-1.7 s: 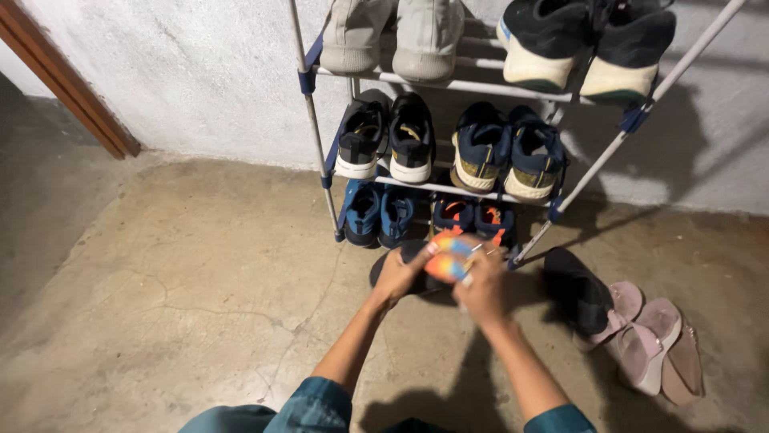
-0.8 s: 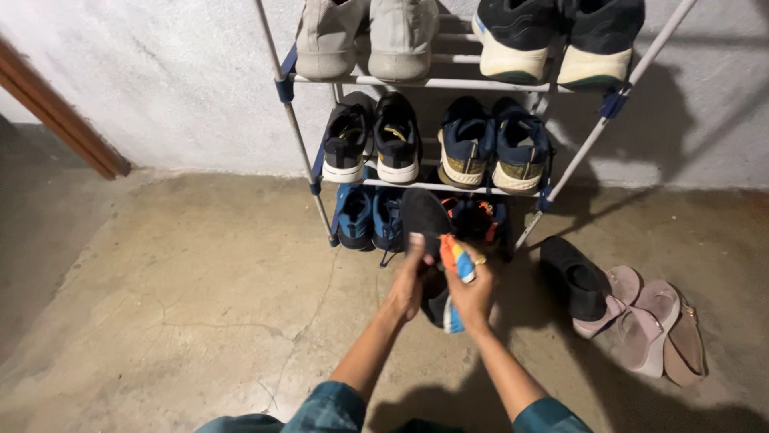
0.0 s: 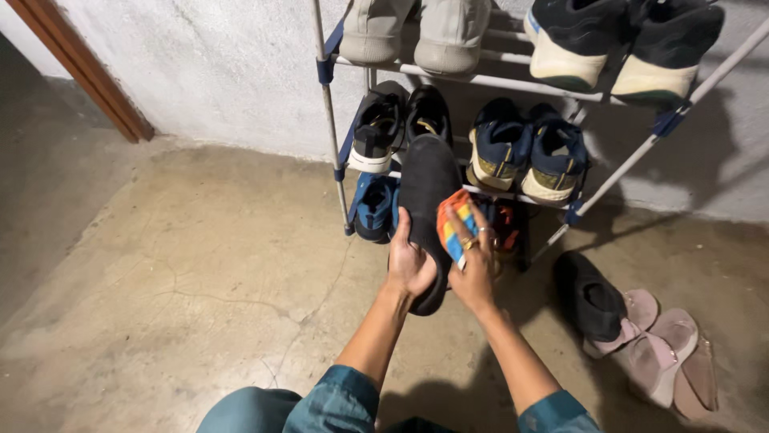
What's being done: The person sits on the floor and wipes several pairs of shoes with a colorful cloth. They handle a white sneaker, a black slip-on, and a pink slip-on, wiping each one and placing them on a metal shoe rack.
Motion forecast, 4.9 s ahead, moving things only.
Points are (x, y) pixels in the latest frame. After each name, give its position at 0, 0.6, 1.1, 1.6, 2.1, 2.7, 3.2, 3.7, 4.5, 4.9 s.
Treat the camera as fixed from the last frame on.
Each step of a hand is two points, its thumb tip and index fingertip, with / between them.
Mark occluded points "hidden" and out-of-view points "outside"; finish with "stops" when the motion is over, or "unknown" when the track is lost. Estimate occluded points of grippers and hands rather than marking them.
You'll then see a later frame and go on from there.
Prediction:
black slip-on shoe: (428, 216) (405, 192) (427, 221) (422, 263) (412, 266) (406, 264) (411, 263) (397, 266) (407, 265) (430, 236)
colorful striped cloth: (458, 226) (419, 303) (496, 278) (489, 241) (476, 251) (433, 259) (480, 251) (423, 263) (467, 246) (482, 211)
left hand: (403, 209)/(447, 202) (372, 195)/(407, 179) (416, 205)/(442, 205) (470, 256)/(475, 242) (456, 272)/(456, 251) (450, 258)/(451, 241) (443, 257)/(444, 245) (444, 257)/(448, 249) (451, 257)/(455, 247) (414, 214)/(448, 214)
right hand: (463, 260)/(450, 211) (444, 325)/(432, 308) (488, 283)/(487, 261) (503, 263)/(509, 237) (473, 259)/(464, 238) (433, 270)/(421, 262) (465, 260)/(455, 248) (442, 274)/(426, 254) (478, 268)/(465, 244) (471, 255)/(459, 221)

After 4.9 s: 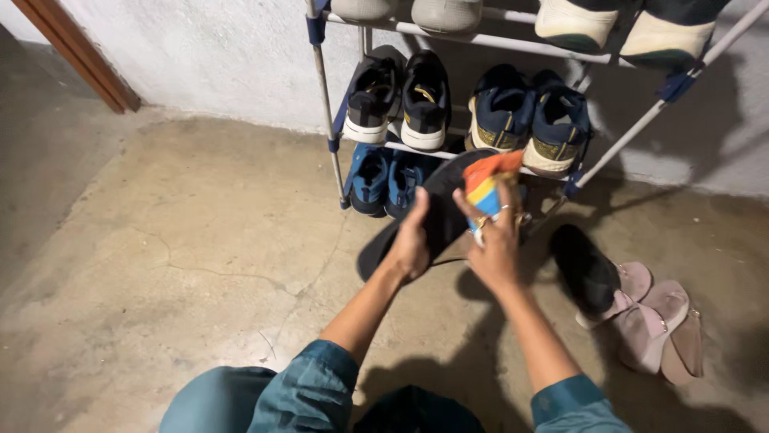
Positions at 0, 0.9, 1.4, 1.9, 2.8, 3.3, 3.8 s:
black slip-on shoe: (435, 214) (441, 230) (436, 215) (423, 194) (388, 182) (457, 211) (401, 208)
colorful striped cloth: (489, 188) (474, 211) (515, 230) (436, 237) (442, 283) (465, 298) (444, 256)
left hand: (419, 191)/(453, 191) (425, 206)/(467, 205) (394, 191)/(445, 185) (378, 192)/(435, 192) (356, 189)/(384, 167) (481, 228)/(466, 209) (416, 202)/(421, 210)
right hand: (477, 233)/(465, 198) (474, 238)/(452, 204) (508, 242)/(507, 221) (443, 265)/(423, 239) (450, 287)/(442, 261) (469, 290)/(464, 277) (454, 286)/(434, 263)

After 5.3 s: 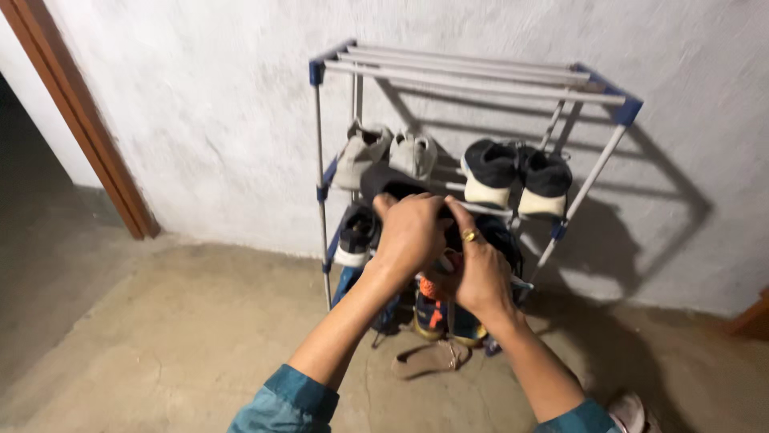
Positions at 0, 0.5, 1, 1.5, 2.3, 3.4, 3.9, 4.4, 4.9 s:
black slip-on shoe: (402, 192) (442, 42) (447, 33) (431, 51) hidden hidden hidden hidden hidden
black slip-on shoe: (555, 366) (555, 366) (555, 366) (555, 366) (555, 366) (555, 366) (603, 348) (575, 344) (473, 364)
colorful striped cloth: (435, 281) (455, 167) (458, 103) (427, 111) (515, 193) (646, 421) (615, 409) (576, 423) (481, 411)
left hand: (446, 224)/(444, 213) (437, 116)/(449, 71) (391, 119)/(394, 79) (398, 121)/(402, 87) (414, 179)/(415, 134) (557, 427)/(555, 398) (567, 404)/(558, 402) (548, 390)/(551, 405) (434, 355)/(455, 362)
right hand: (428, 267)/(453, 201) (442, 114)/(475, 70) (444, 80)/(477, 32) (411, 84)/(453, 50) (503, 176)/(513, 165) (649, 397)/(665, 402) (597, 417)/(620, 414) (565, 414)/(582, 410) (461, 403)/(465, 399)

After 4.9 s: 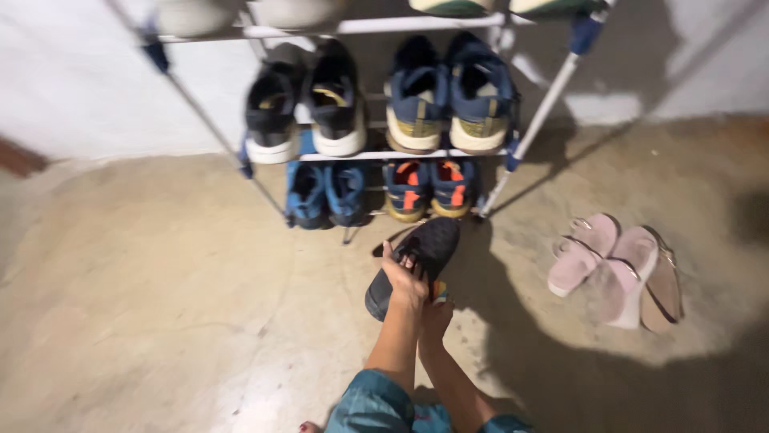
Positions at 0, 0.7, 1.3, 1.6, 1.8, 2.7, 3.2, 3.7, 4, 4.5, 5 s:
black slip-on shoe: (416, 265) (359, 261) (332, 283) (309, 250) (326, 267) (353, 247) (347, 235) (336, 238) (328, 237) (337, 234) (344, 267)
colorful striped cloth: (440, 291) (375, 240) (383, 236) (388, 196) (356, 200) (390, 224) (413, 266) (431, 229) (391, 260) (384, 229) (396, 234)
left hand: (387, 245)/(412, 246) (401, 255)/(396, 254) (367, 220)/(386, 219) (334, 198)/(378, 188) (317, 197)/(365, 187) (344, 187)/(367, 182) (341, 184)/(356, 196) (317, 184)/(346, 184) (309, 186)/(330, 179) (336, 196)/(364, 198) (322, 203)/(348, 237)
right hand: (418, 288)/(424, 281) (365, 266)/(367, 212) (378, 248)/(370, 207) (387, 210)/(399, 179) (362, 232)/(338, 214) (399, 250)/(379, 226) (423, 267)/(399, 253) (432, 237)/(418, 227) (402, 259)/(377, 246) (397, 254)/(373, 235) (412, 242)/(387, 222)

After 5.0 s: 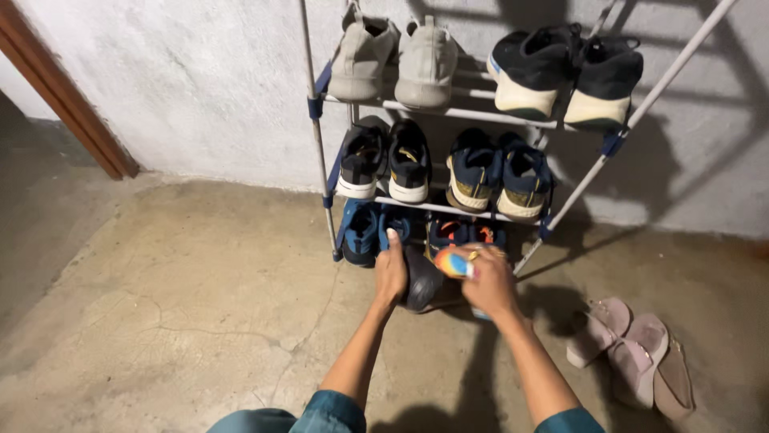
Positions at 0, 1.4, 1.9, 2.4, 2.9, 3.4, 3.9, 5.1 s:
black slip-on shoe: (419, 279) (431, 252) (434, 246) (407, 216) (415, 243) (401, 261) (393, 263) (425, 238)
colorful striped cloth: (457, 263) (454, 272) (458, 234) (427, 305) (491, 226) (471, 223) (440, 232) (463, 228)
left hand: (394, 232)/(406, 265) (442, 240)/(457, 250) (411, 226)/(449, 228) (367, 212)/(410, 199) (432, 247)/(439, 250) (430, 268)/(446, 245) (426, 262)/(436, 242) (394, 221)/(427, 215)
right hand: (469, 272)/(451, 252) (446, 285)/(459, 255) (458, 261)/(449, 221) (431, 313)/(422, 290) (490, 242)/(496, 213) (481, 240)/(469, 218) (461, 245)/(453, 231) (463, 259)/(460, 212)

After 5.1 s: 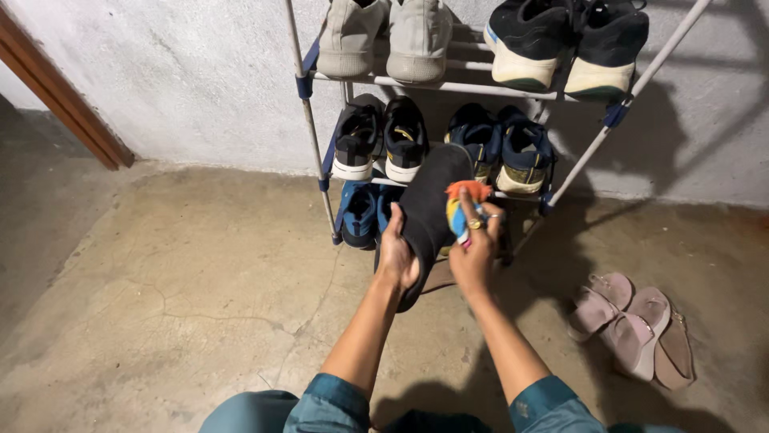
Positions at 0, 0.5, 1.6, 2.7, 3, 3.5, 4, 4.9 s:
black slip-on shoe: (427, 220) (409, 220) (409, 215) (383, 245) (368, 226) (388, 218) (422, 231) (422, 229)
colorful striped cloth: (465, 209) (435, 270) (435, 213) (425, 254) (412, 271) (426, 260) (469, 230) (502, 207)
left hand: (394, 203)/(428, 196) (363, 207)/(408, 196) (362, 204)/(410, 193) (381, 217)/(389, 234) (363, 211)/(369, 220) (381, 192)/(385, 207) (401, 199)/(432, 217) (440, 252)/(438, 243)
right hand: (465, 241)/(462, 192) (442, 280)/(431, 250) (448, 240)/(435, 207) (419, 253)/(415, 226) (430, 280)/(403, 267) (446, 273)/(430, 257) (464, 243)/(463, 225) (492, 232)/(488, 207)

